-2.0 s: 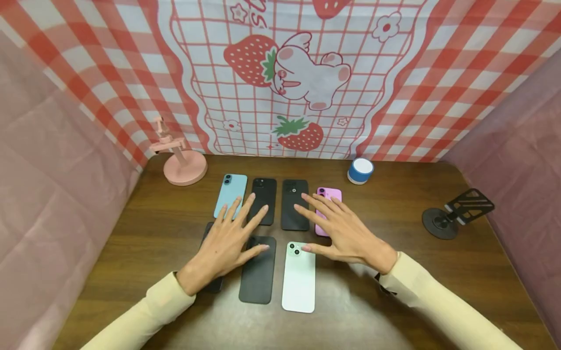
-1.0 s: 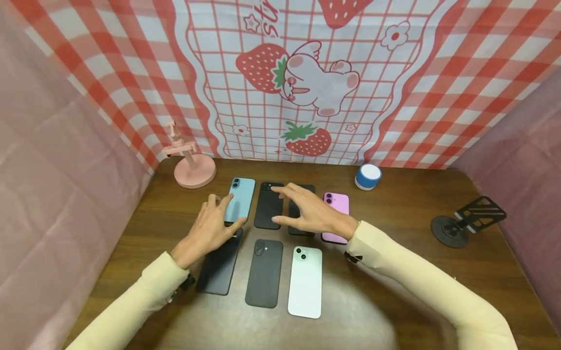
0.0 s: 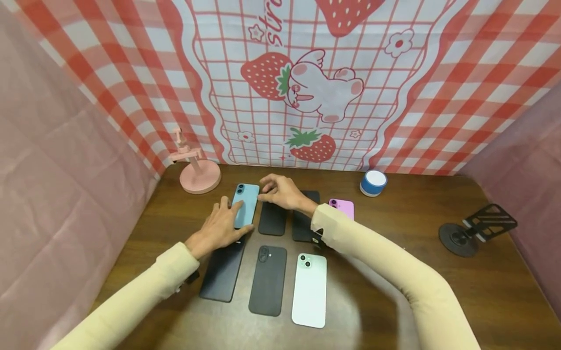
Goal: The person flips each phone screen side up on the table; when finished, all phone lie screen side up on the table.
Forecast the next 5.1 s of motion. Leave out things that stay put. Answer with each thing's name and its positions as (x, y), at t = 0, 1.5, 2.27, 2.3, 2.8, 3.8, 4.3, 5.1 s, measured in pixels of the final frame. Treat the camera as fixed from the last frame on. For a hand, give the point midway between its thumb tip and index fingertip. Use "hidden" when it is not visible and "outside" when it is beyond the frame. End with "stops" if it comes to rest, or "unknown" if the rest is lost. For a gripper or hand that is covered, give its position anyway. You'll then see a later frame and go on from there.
left hand: (248, 213) (249, 214) (249, 214) (249, 214) (249, 214) (244, 209) (241, 207) (238, 201)
right hand: (260, 190) (251, 190) (251, 190) (251, 190) (251, 191) (248, 186) (247, 180) (246, 188)

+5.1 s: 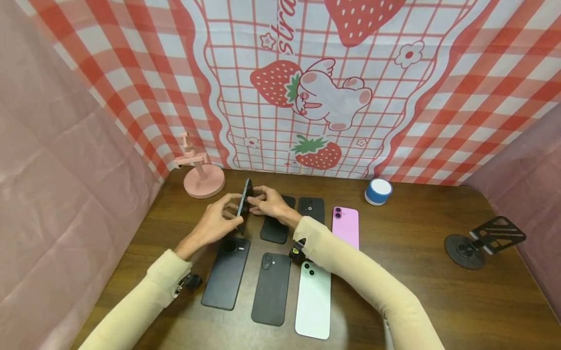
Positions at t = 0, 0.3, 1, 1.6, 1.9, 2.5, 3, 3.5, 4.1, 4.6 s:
left hand: (243, 206) (238, 206) (229, 208) (228, 212) (230, 213) (231, 214) (232, 214) (233, 214) (242, 210) (267, 214)
right hand: (250, 193) (248, 197) (248, 200) (250, 202) (251, 202) (253, 202) (254, 202) (255, 201) (272, 198) (282, 197)

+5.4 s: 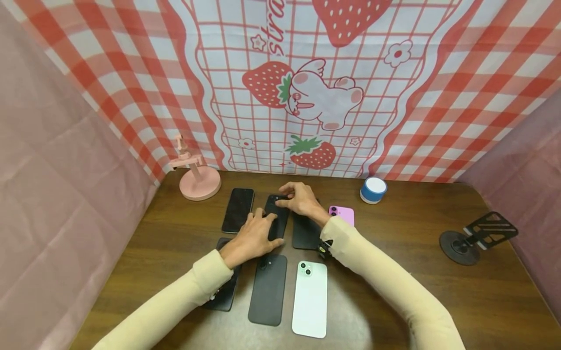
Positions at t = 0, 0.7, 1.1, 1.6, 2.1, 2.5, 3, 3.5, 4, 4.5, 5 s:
left hand: (280, 228) (281, 230) (281, 230) (283, 228) (282, 227) (281, 227) (282, 226) (282, 222) (278, 219) (275, 214) (272, 213)

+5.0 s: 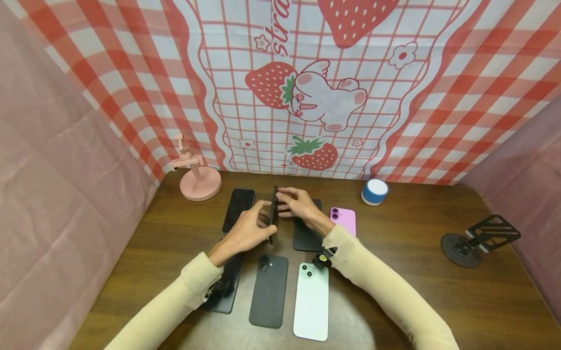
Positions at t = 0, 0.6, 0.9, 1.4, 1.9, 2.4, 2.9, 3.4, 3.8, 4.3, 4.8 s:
left hand: (274, 214) (269, 214) (264, 215) (259, 217) (258, 219) (260, 220) (262, 221) (266, 217) (281, 216) (304, 219) (314, 226)
right hand: (277, 192) (275, 198) (274, 198) (273, 201) (275, 203) (278, 203) (280, 203) (286, 201) (301, 198) (315, 201) (317, 203)

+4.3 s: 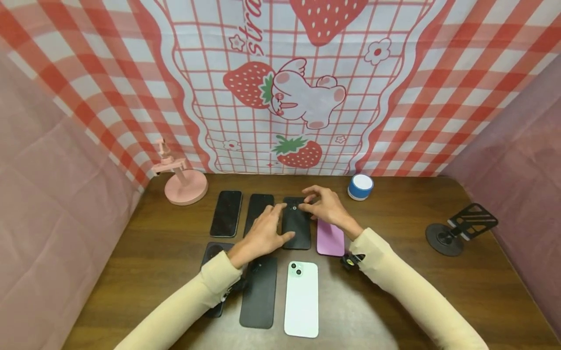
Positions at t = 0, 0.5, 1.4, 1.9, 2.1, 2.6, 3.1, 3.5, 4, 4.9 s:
left hand: (290, 218) (301, 224) (306, 232) stops

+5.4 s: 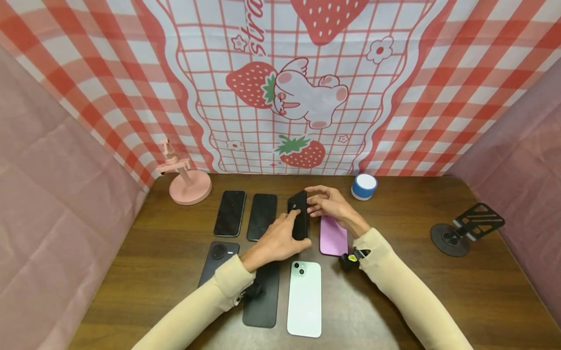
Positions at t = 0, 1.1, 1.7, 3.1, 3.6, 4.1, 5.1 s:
left hand: (304, 224) (295, 216) (287, 219) (288, 225) (289, 225) (293, 220) (325, 229)
right hand: (307, 195) (301, 211) (303, 213) (307, 214) (307, 214) (310, 215) (337, 211)

